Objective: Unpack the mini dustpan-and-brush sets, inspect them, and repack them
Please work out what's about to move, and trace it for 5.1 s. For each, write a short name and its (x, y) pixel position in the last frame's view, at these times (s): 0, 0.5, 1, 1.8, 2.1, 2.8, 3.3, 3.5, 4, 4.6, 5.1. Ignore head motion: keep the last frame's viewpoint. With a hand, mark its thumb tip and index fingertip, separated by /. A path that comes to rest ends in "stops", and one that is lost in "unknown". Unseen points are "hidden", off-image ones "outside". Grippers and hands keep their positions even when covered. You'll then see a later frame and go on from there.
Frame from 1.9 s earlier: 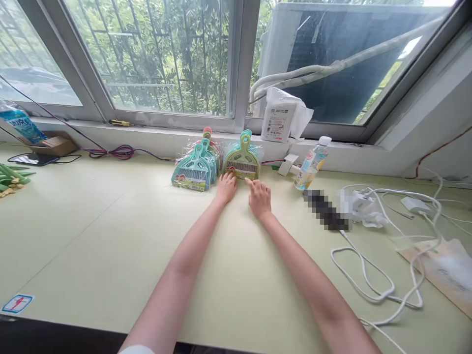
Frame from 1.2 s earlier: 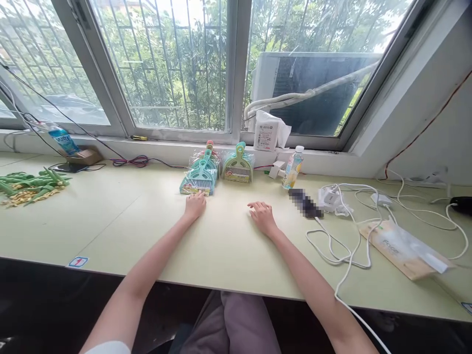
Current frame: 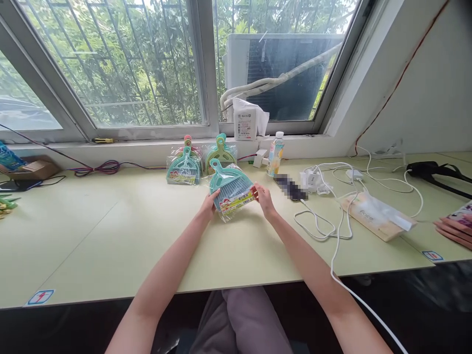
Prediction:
teal mini dustpan: (230, 187) (225, 177) (216, 177) (221, 177) (238, 184) (235, 187) (247, 183) (244, 184) (239, 203) (225, 199) (222, 203)
teal mini brush: (231, 186) (226, 178) (217, 178) (223, 178) (239, 186) (236, 189) (248, 185) (245, 186) (238, 202) (257, 200) (261, 208)
colorful paper label card: (237, 203) (237, 201) (288, 184) (284, 195) stops
clear plastic bag: (232, 190) (225, 180) (218, 179) (222, 180) (236, 188) (222, 192) (159, 192) (156, 206) stops
left hand: (222, 189)/(222, 189) (213, 186)/(216, 183) (207, 185)/(209, 180) (223, 193)/(222, 183) (231, 199)/(233, 187) (213, 184)/(221, 185) (150, 199)/(126, 197) (187, 181)/(175, 174) (227, 191)/(232, 191) (212, 190)/(216, 192) (207, 193)/(207, 197)
right hand: (254, 183)/(249, 191) (245, 195)/(246, 193) (285, 180)/(282, 178) (247, 191)/(245, 193) (248, 191)/(249, 193) (245, 193)/(247, 190) (259, 188)/(260, 186) (256, 189)/(257, 186) (253, 192)/(251, 188) (256, 187)/(258, 192) (257, 198)/(262, 198)

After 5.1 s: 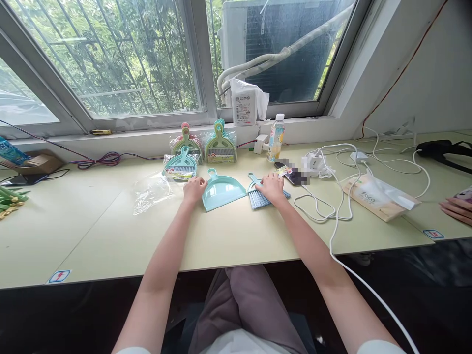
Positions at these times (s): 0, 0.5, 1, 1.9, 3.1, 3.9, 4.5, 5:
teal mini dustpan: (222, 191) (221, 190) (254, 203) (253, 202) (241, 184) (217, 175) stops
teal mini brush: (260, 194) (261, 197) (255, 200) (254, 201) (242, 185) (219, 175) stops
colorful paper label card: (283, 171) (283, 171) (283, 171) (283, 171) (280, 172) (243, 182) (242, 188) (245, 185)
left hand: (206, 181)/(206, 185) (205, 182)/(204, 188) (236, 191)/(233, 199) (228, 193)/(236, 192) (234, 188)/(235, 182) (212, 181)/(210, 176) stops
right hand: (256, 185)/(261, 184) (253, 188)/(259, 186) (247, 187)/(249, 186) (242, 192)/(244, 192) (255, 174)/(254, 172) (254, 182)/(254, 180) (253, 184)/(254, 181) (252, 185)/(250, 179)

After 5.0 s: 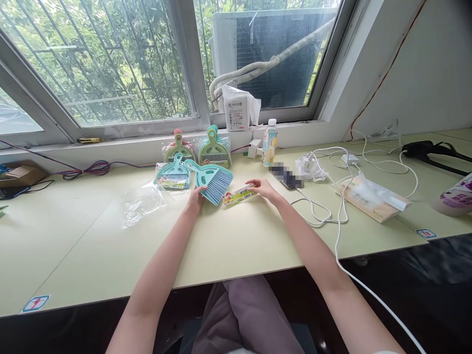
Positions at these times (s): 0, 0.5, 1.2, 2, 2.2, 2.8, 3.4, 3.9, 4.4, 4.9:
teal mini dustpan: (214, 183) (230, 191) (228, 188) (227, 183) stops
teal mini brush: (215, 183) (229, 186) (227, 186) (226, 180) stops
colorful paper label card: (240, 196) (235, 194) (234, 197) (233, 187) stops
left hand: (208, 187)/(206, 181) (225, 193)/(226, 187) (225, 199)/(224, 188) (219, 195)/(220, 187) (221, 196)/(221, 185) (221, 197)/(222, 185) (225, 198)/(224, 185) (220, 194)/(224, 188) (225, 196)/(223, 188) (225, 196)/(224, 186)
right hand: (248, 191)/(245, 185) (245, 188)/(242, 186) (243, 187)/(241, 181) (235, 189)/(236, 187) (235, 189)/(236, 187) (236, 188)/(237, 186) (237, 189)/(238, 186) stops

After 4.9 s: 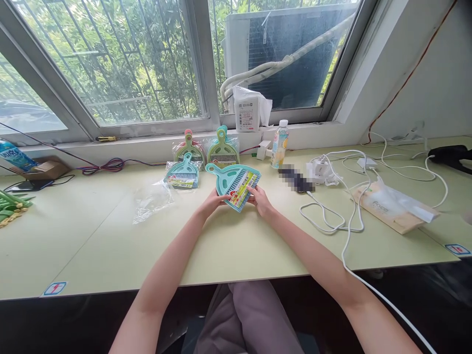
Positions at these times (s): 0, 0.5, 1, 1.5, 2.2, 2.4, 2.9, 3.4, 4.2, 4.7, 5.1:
clear plastic bag: (153, 201) (153, 201) (149, 204) (178, 184) (183, 182) (193, 183) (210, 171) (220, 162) (224, 171) (230, 174) (234, 175)
left hand: (233, 196)/(232, 186) (215, 181)/(217, 182) (156, 188)/(151, 182) (187, 190)/(191, 178) (197, 184)/(200, 177) (201, 184)/(205, 177) (218, 185)/(216, 172) (205, 179)/(196, 182) (226, 185)/(227, 181) (235, 190)/(235, 184) (239, 193)/(239, 184)

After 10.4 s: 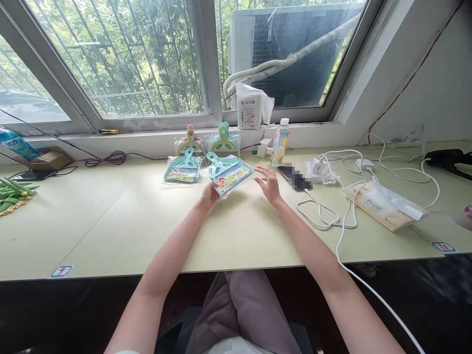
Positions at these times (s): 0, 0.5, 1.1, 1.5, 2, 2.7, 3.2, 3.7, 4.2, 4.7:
teal mini dustpan: (229, 174) (233, 176) (238, 177) (238, 179) (236, 171) (228, 162) (222, 150) stops
teal mini brush: (229, 172) (233, 174) (237, 175) (237, 177) (236, 170) (227, 161) (222, 149) stops
colorful paper label card: (233, 180) (236, 184) (240, 188) (240, 189) (237, 183) (228, 172) (222, 161) stops
clear plastic bag: (229, 175) (233, 177) (238, 178) (238, 180) (236, 172) (228, 163) (222, 151) stops
left hand: (219, 185)/(223, 180) (222, 189)/(229, 184) (226, 192)/(234, 187) (225, 186)/(233, 187) (227, 184)/(226, 182) (216, 173)/(214, 171) (217, 170)/(219, 167) (216, 171)/(219, 167) (218, 176)/(224, 172) (229, 173)/(229, 169)
right hand: (255, 179)/(254, 170) (257, 175)/(255, 177) (255, 177)/(256, 174) (255, 179)/(255, 174) (254, 177)/(256, 173) (242, 174)/(241, 172) (236, 162)/(239, 160) (236, 166)/(242, 160) (240, 182)/(238, 176) (235, 183)/(232, 179)

